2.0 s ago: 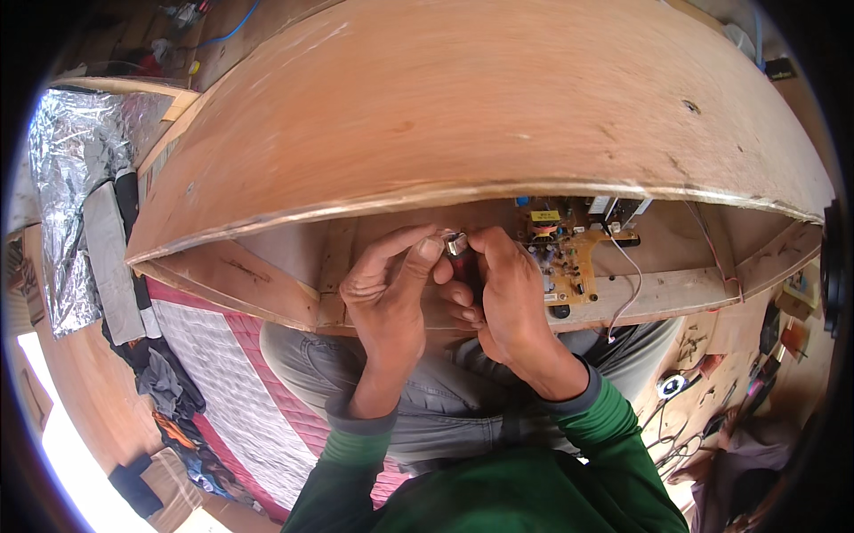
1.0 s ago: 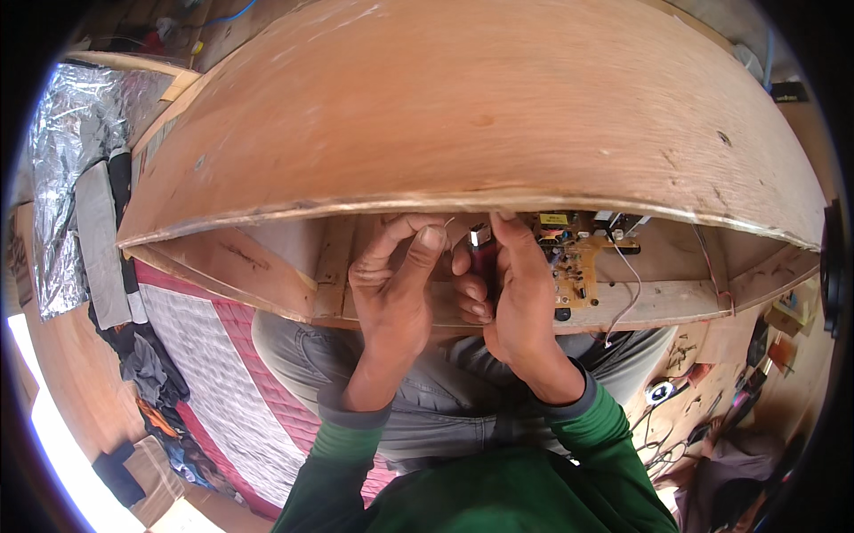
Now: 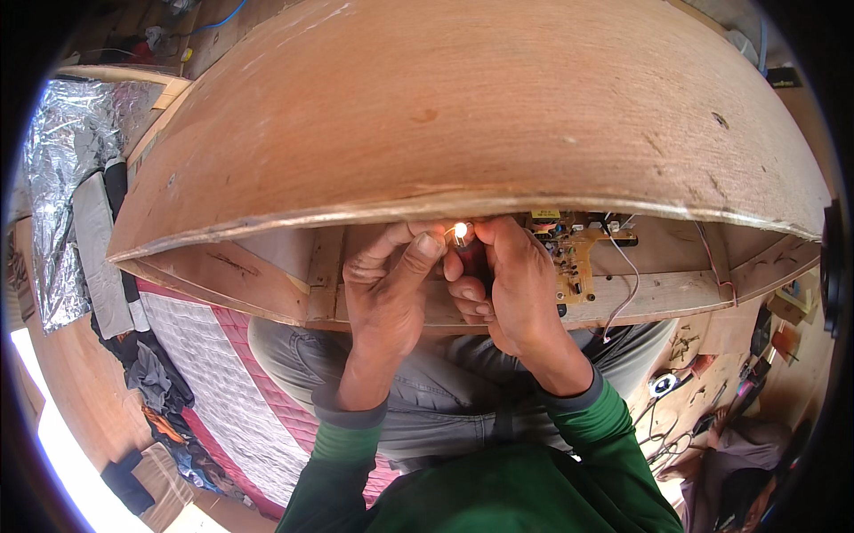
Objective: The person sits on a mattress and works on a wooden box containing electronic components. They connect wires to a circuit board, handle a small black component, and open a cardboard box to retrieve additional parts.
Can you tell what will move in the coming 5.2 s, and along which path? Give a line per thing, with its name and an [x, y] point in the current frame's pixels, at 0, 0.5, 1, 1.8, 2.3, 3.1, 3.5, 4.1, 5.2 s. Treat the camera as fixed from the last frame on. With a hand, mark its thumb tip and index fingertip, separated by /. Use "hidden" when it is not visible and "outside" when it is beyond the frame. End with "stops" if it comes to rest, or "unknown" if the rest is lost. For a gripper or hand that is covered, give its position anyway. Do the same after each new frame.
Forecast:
red lighter with metal top: [468, 248] [535, 269] [486, 263] [534, 264] [556, 237] [510, 254] [491, 255] [492, 255] [555, 229]
thin brown circuit board wire: [448, 232] [456, 232] [460, 236] [472, 249] [470, 248] [460, 241] [457, 244] [459, 246] [467, 245]
left hand: [434, 247]/[442, 229] [437, 232]/[448, 226] [447, 238]/[458, 230] [457, 248]/[462, 238] [457, 253]/[458, 237] [453, 254]/[434, 236] [452, 257]/[433, 242] [456, 259]/[436, 246] [459, 261]/[433, 244]
right hand: [473, 225]/[452, 257] [485, 245]/[482, 222] [481, 254]/[478, 237] [507, 260]/[501, 223] [526, 234]/[528, 214] [517, 216]/[499, 237] [510, 221]/[492, 257] [512, 225]/[497, 253] [517, 221]/[517, 235]

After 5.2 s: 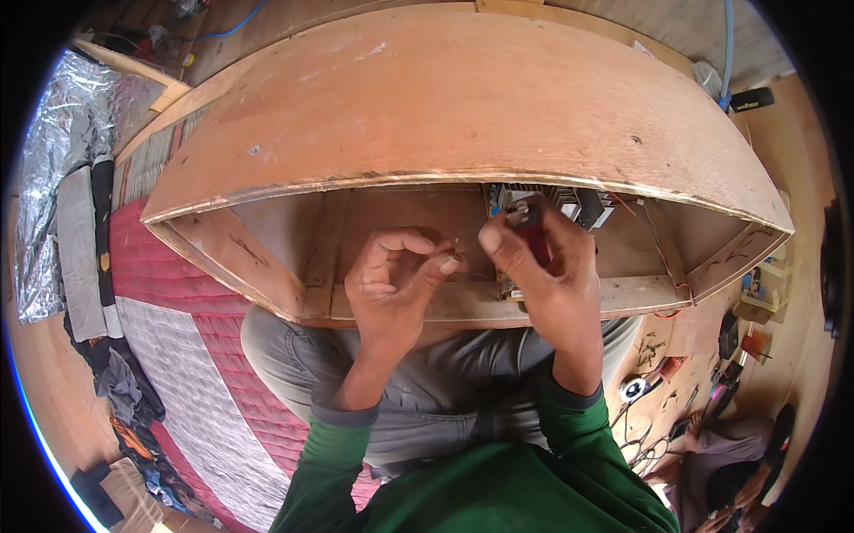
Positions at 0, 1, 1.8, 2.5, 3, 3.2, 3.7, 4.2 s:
red lighter with metal top: [528, 229] [484, 262] [552, 259] [514, 253] [507, 240] [495, 245] [474, 253] [473, 255]
left hand: [448, 259]/[427, 245] [445, 257]/[448, 250] [449, 262]/[447, 251] [452, 264]/[454, 246] [439, 256]/[439, 250] [444, 260]/[444, 254] [446, 264]/[452, 257] [449, 263]/[452, 259]
right hand: [499, 222]/[497, 236] [476, 258]/[476, 243] [513, 272]/[503, 258] [475, 249]/[476, 239] [504, 216]/[489, 234] [500, 229]/[482, 232] [488, 225]/[476, 247] [487, 226]/[477, 252]

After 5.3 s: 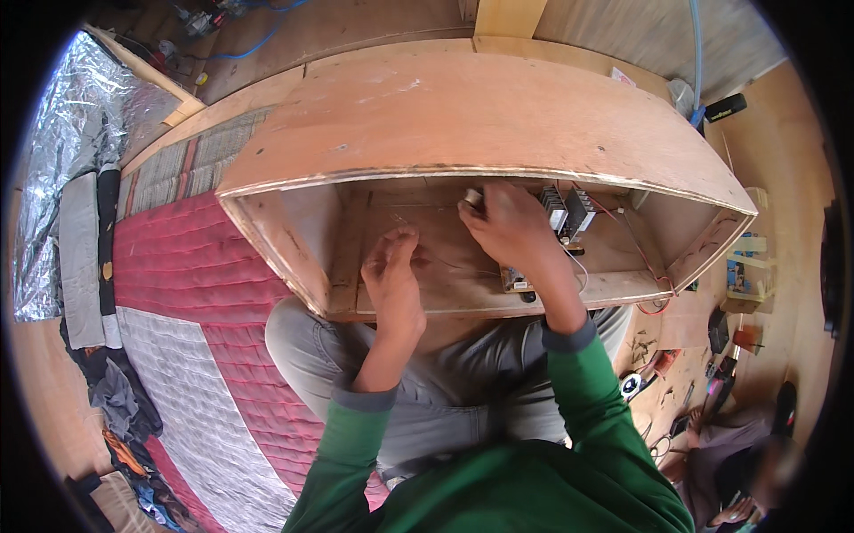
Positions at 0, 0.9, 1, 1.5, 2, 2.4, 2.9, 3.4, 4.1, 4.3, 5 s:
red lighter with metal top: [475, 200] hidden hidden hidden [495, 199] [498, 203] [496, 208] [496, 219] [522, 201] [496, 213] [506, 211]
thin brown circuit board wire: [404, 225] hidden hidden hidden [458, 195] [456, 200] [465, 199] stops
left hand: [409, 233]/[410, 231] [419, 199]/[424, 186] [415, 196]/[417, 180] [411, 178]/[420, 170] [440, 202]/[443, 195] [441, 207]/[445, 204] [452, 203]/[451, 203] [449, 201]/[449, 205] [453, 201]/[448, 214] [455, 202]/[450, 212] [458, 203]/[463, 203]
right hand: [463, 205]/[483, 205] [425, 169]/[432, 170] [427, 166]/[434, 167] [447, 172]/[455, 172] [470, 203]/[470, 191] [473, 203]/[473, 200] [476, 206]/[477, 195] [475, 212]/[473, 195] [498, 194]/[500, 184] [477, 211]/[475, 199] [481, 208]/[480, 196]

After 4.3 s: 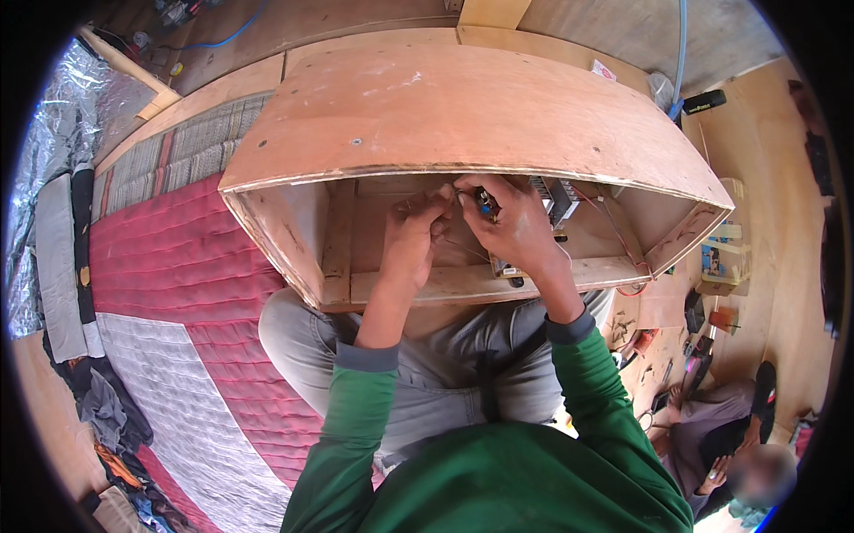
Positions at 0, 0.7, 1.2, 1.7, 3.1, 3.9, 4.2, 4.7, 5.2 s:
red lighter with metal top: [487, 203] [497, 201] [507, 186] [511, 186] hidden [497, 190] stops
thin brown circuit board wire: [454, 192] [459, 191] [464, 185] hidden hidden [453, 232] [459, 234] [455, 229] [452, 231]
thin dark speaker wire: hidden hidden hidden [463, 184] hidden hidden [449, 171] [446, 168] [440, 169]
left hand: [446, 192]/[442, 201] [449, 192]/[453, 192] [454, 206]/[458, 198] [467, 210]/[469, 192] [479, 213]/[480, 199] [447, 202]/[446, 191] stops
right hand: [468, 200]/[467, 188] [472, 197]/[471, 186] [483, 181]/[486, 169] [479, 189]/[478, 184] [481, 205]/[469, 180] [467, 183]/[467, 174] [460, 179]/[459, 172] stops

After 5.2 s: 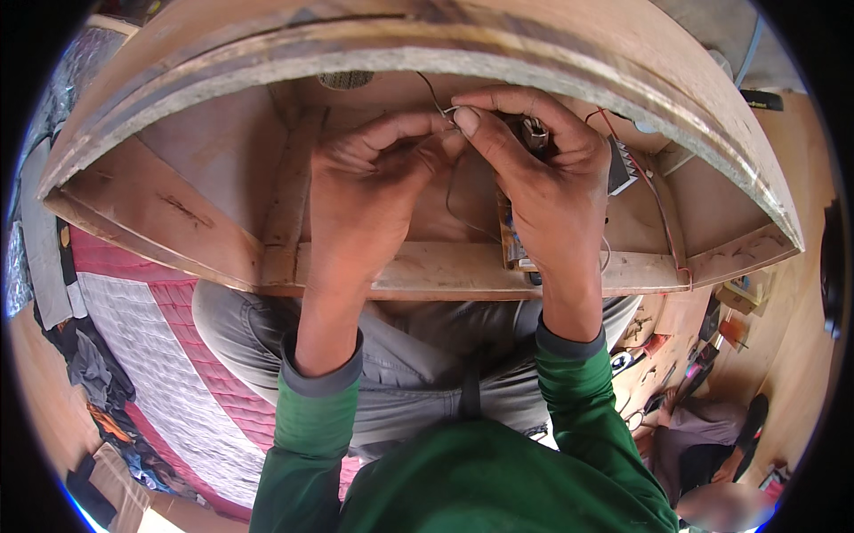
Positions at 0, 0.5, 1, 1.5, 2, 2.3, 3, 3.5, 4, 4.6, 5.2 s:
red lighter with metal top: [534, 133] [529, 140] [530, 145] [535, 158] [550, 130] [547, 127] [538, 130] [528, 141] [531, 144] [530, 148] [498, 172]
thin brown circuit board wire: [448, 193] [450, 197] [461, 185] [467, 186] [457, 220] [455, 224] [455, 211] [450, 208] [450, 210] [451, 207] [445, 195]
thin dark speaker wire: [431, 89] [434, 113] [447, 112] [460, 111] [472, 111] [460, 94] [454, 109] hidden hidden hidden hidden
left hand: [449, 139]/[452, 120] [446, 134]/[449, 119] [434, 137]/[446, 111] [436, 140]/[442, 108] [454, 152]/[453, 140] [451, 148]/[451, 141] [453, 137]/[452, 130] [447, 126]/[458, 125] [442, 125]/[449, 120] [442, 135]/[441, 116] [405, 135]/[416, 109]
right hand: [464, 117]/[462, 103] [461, 127]/[459, 98] [463, 128]/[467, 103] [471, 139]/[469, 120] [488, 111]/[493, 102] [491, 106]/[491, 97] [472, 115]/[482, 102] [476, 118]/[480, 114] [471, 117]/[478, 100] [474, 131]/[482, 107] [471, 143]/[457, 116]

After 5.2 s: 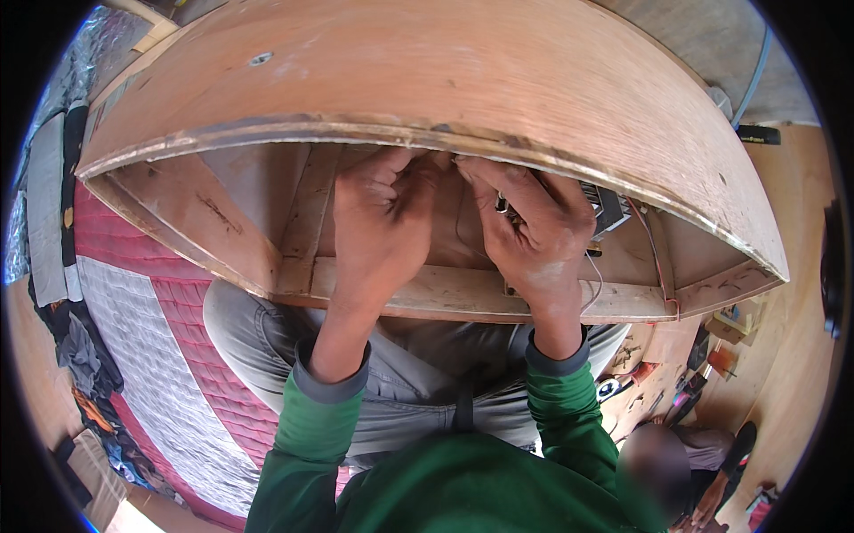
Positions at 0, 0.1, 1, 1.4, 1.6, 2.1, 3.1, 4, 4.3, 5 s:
red lighter with metal top: [507, 207] [514, 203] [525, 194] [521, 188] [520, 186] [520, 192] [528, 195] [504, 189] [507, 194] [498, 208]
thin brown circuit board wire: [458, 224] [459, 223] [459, 231] [461, 234] [461, 234] [461, 234] [462, 235] [459, 231] [455, 236] [464, 248]
thin dark speaker wire: hidden hidden hidden hidden hidden hidden hidden [468, 156] [473, 146] [471, 138]
left hand: [426, 166]/[438, 142] [431, 166]/[443, 142] [452, 159]/[457, 144] [449, 161]/[458, 138] [451, 162]/[460, 139] [450, 159]/[461, 146] [449, 159]/[464, 146] [451, 157]/[459, 150] [446, 159]/[451, 155] [451, 156]/[463, 158]
right hand: [484, 178]/[475, 154] [485, 173]/[481, 152] [489, 174]/[496, 149] [485, 172]/[494, 149] [483, 170]/[494, 147] [482, 171]/[495, 153] [489, 174]/[500, 153] [480, 169]/[488, 153] [472, 162]/[477, 163] [489, 179]/[477, 162]

